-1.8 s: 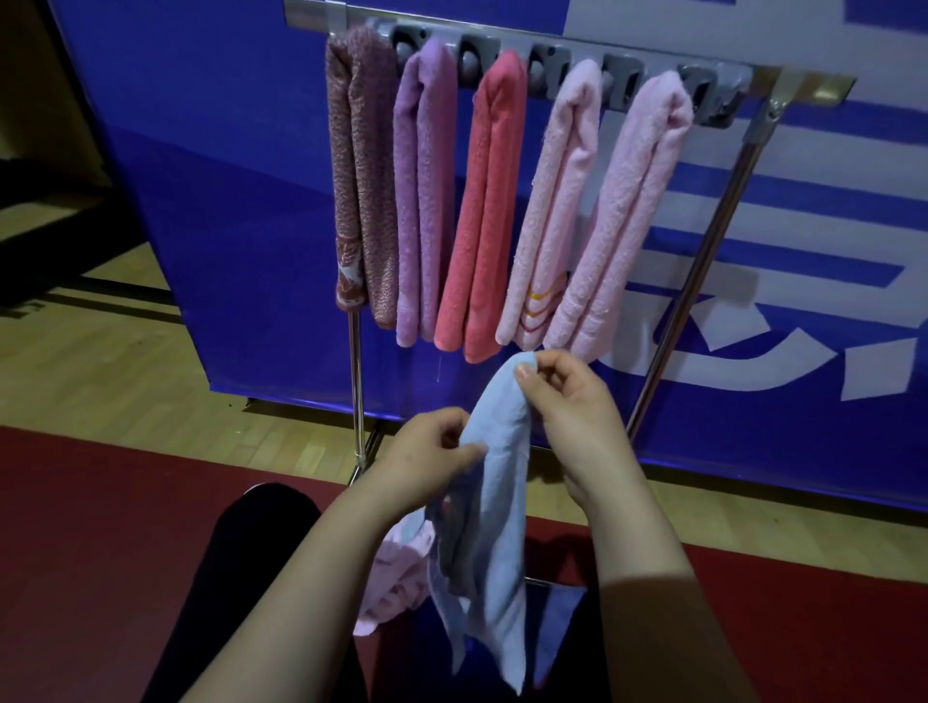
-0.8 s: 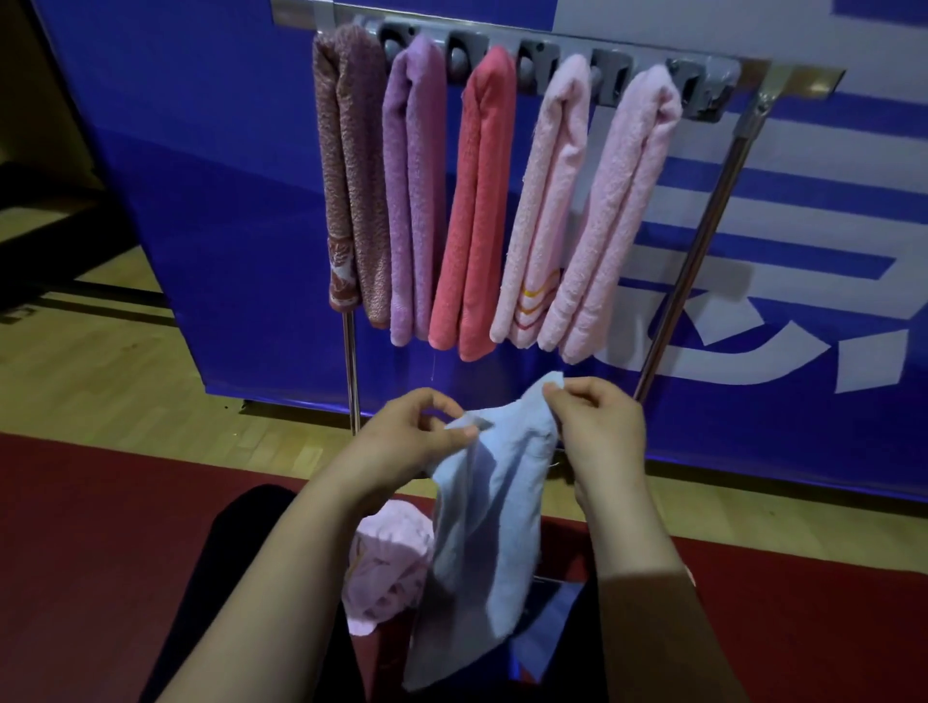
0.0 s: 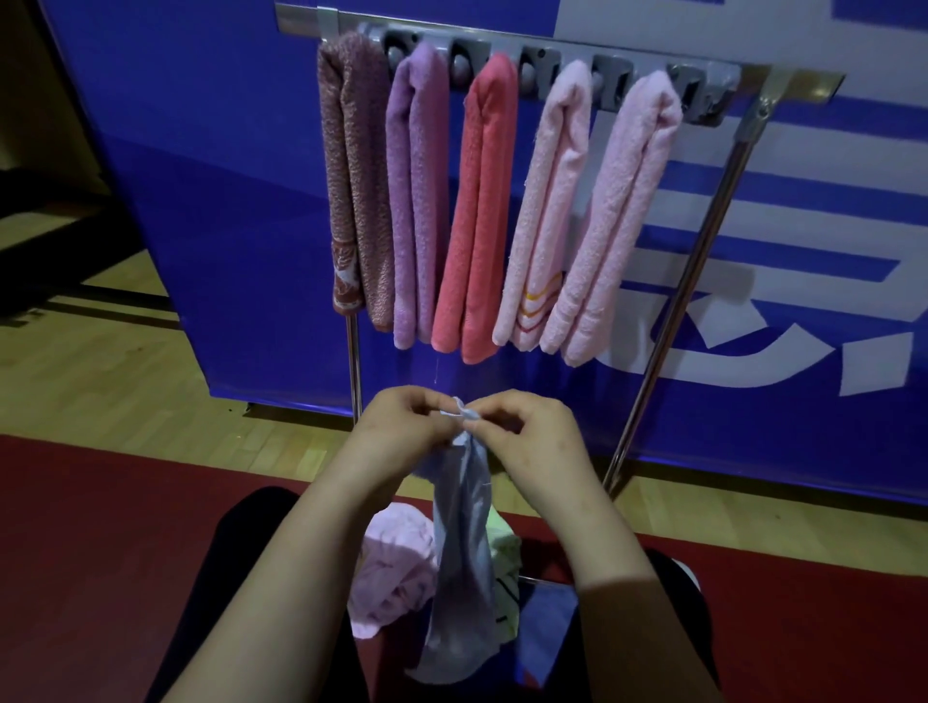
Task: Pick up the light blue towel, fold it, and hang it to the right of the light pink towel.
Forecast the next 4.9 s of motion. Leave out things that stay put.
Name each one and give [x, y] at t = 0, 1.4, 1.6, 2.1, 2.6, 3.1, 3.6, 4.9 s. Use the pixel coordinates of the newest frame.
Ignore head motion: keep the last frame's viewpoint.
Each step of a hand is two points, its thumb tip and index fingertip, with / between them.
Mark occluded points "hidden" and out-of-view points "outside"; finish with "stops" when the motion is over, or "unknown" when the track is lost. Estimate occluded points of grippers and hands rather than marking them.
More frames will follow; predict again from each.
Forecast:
light blue towel: [464, 544] [497, 495] [493, 489] [480, 469] [476, 484] [475, 524] [465, 528] [477, 490]
left hand: [463, 423]/[465, 417] [431, 448]/[420, 438] [417, 412]/[407, 411] [421, 357]/[411, 328] [408, 368]/[401, 369] [469, 399]/[465, 404] [469, 394]/[471, 392] [450, 365]/[448, 362]
right hand: [466, 421]/[463, 415] [549, 372]/[534, 374] [577, 377]/[563, 375] [608, 356]/[589, 356] [577, 388]/[562, 393] [507, 394]/[499, 408] [492, 387]/[487, 381] [541, 364]/[521, 354]

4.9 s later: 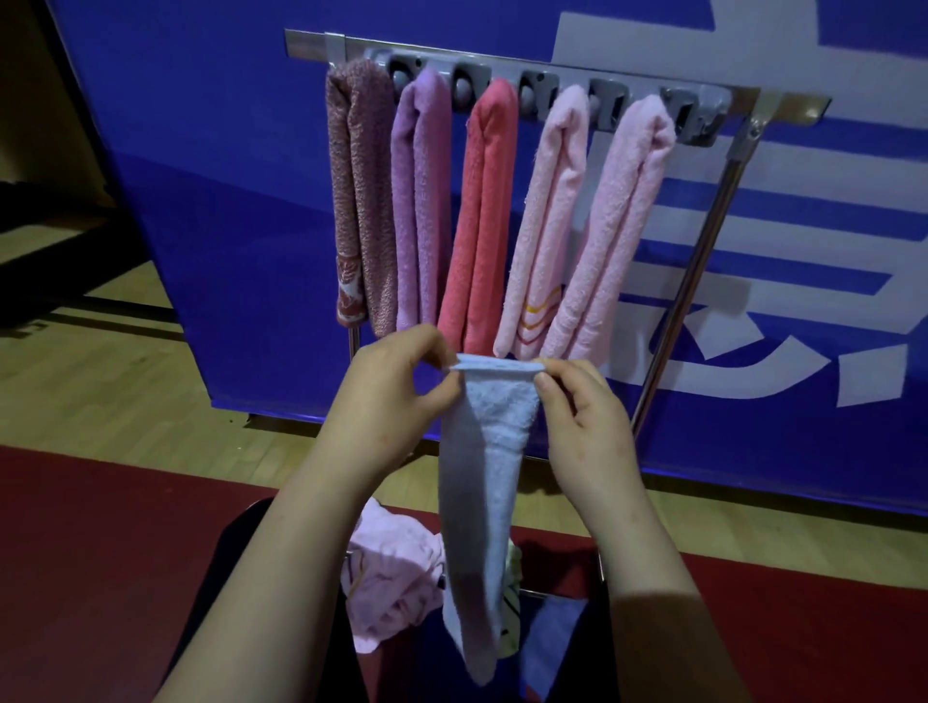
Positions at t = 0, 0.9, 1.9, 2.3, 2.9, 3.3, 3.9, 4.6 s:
light blue towel: [480, 500] [471, 487] [463, 495] [441, 479] [501, 535] [506, 552] [494, 527] [556, 454]
left hand: [453, 378]/[451, 374] [454, 373]/[434, 333] [473, 397]/[470, 395] [443, 375]/[437, 376] [474, 408]/[464, 419] [532, 428]/[539, 416] [507, 406]/[502, 368] [577, 328]/[588, 347]
right hand: [542, 376]/[522, 367] [534, 358]/[516, 346] [526, 400]/[510, 439] [454, 481]/[450, 452] [484, 422]/[487, 440] [502, 439]/[513, 398] [497, 424]/[500, 463] [594, 326]/[559, 331]

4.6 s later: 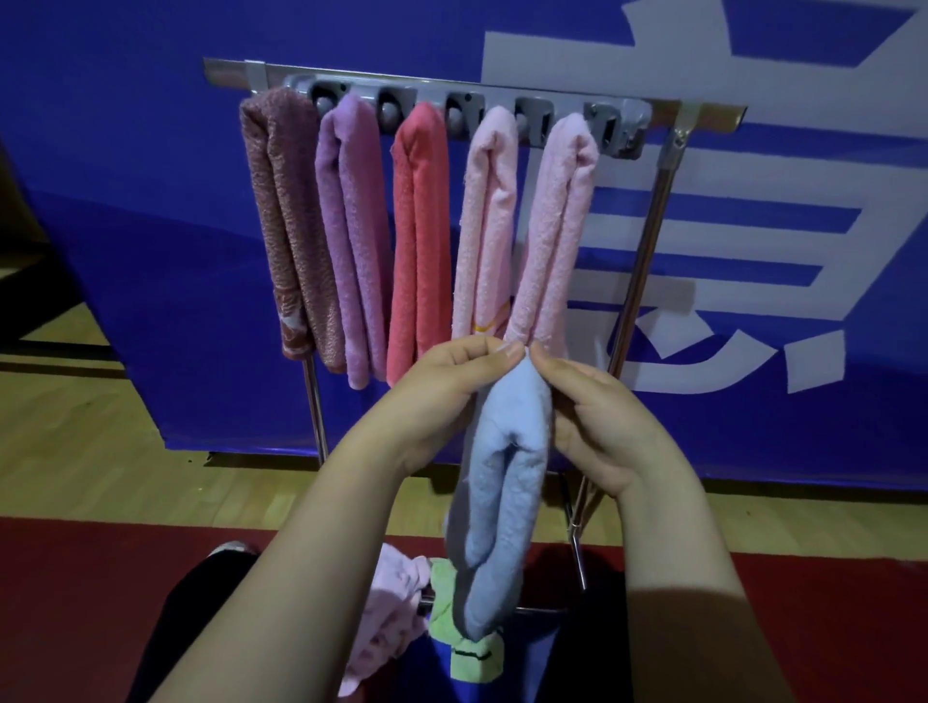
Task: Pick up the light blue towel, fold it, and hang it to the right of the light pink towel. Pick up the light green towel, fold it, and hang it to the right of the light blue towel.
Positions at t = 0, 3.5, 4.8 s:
light blue towel: [502, 486] [649, 214] hidden
left hand: [513, 354]/[527, 372] [564, 335]/[555, 348] unknown
right hand: [529, 350]/[498, 356] [612, 343]/[589, 362] unknown

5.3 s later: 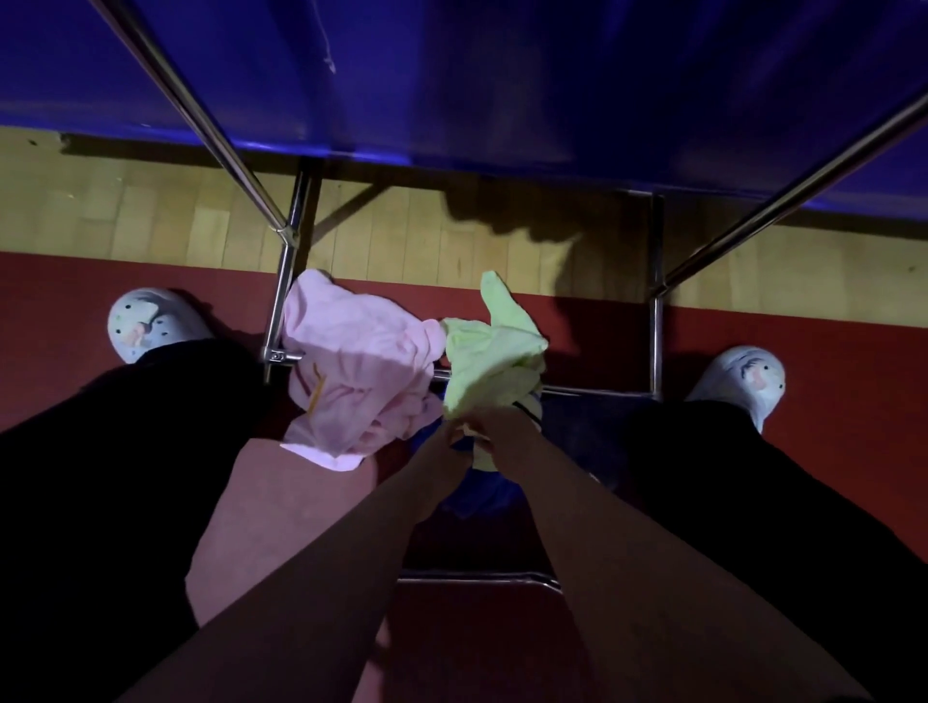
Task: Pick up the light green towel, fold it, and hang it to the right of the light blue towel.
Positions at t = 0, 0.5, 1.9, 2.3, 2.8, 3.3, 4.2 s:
light green striped towel: [493, 370] [502, 388] hidden hidden hidden hidden hidden
left hand: [459, 460]/[475, 425] [455, 436]/[456, 419] unknown
right hand: [462, 420]/[462, 418] [457, 403]/[455, 397] unknown

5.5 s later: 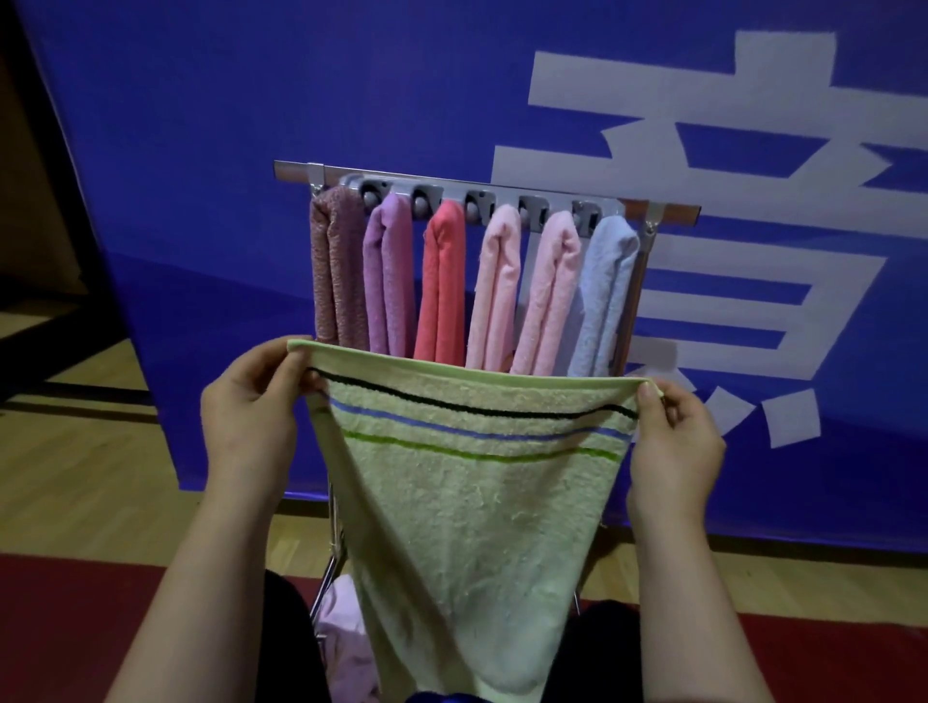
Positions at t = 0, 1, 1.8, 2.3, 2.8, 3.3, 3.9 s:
light green striped towel: [467, 515] [471, 533] [479, 512] [490, 508] [461, 513] [473, 522] [468, 532]
left hand: [299, 351]/[310, 337] [489, 381]/[503, 367] [440, 452]/[438, 449] [416, 363]/[427, 376] [404, 363]/[414, 359] [417, 369]/[419, 377] [476, 390]/[480, 396]
right hand: [648, 389]/[640, 382] [494, 392]/[504, 373] [552, 369]/[564, 360] [591, 353]/[605, 348] [574, 369]/[576, 361] [550, 377]/[568, 383] [492, 386]/[507, 380]

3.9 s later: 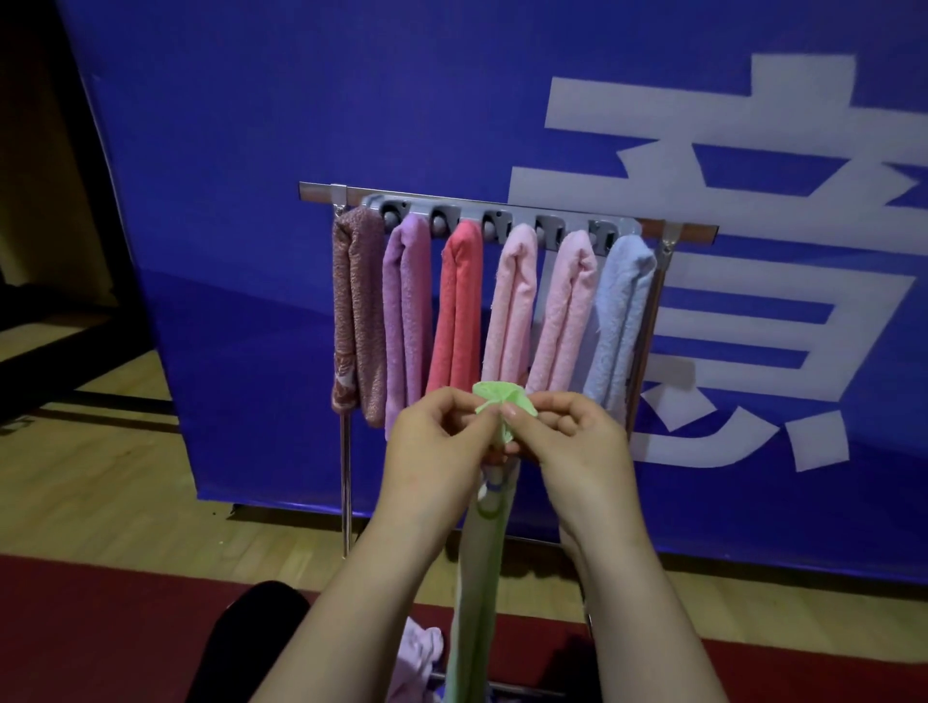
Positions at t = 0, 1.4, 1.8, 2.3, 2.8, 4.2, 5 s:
light green striped towel: [483, 551] [474, 563] [453, 558] [493, 552] [490, 554] [510, 548] [439, 577]
left hand: [492, 407]/[496, 414] [482, 416]/[494, 386] [478, 409]/[480, 391] [474, 417]/[478, 409] [473, 431]/[452, 397] [528, 623]/[523, 581] [463, 470]/[445, 491]
right hand: [508, 404]/[523, 398] [494, 420]/[501, 404] [487, 431]/[487, 399] [513, 419]/[507, 395] [525, 418]/[517, 393] [553, 384]/[551, 367] [450, 505]/[449, 524]

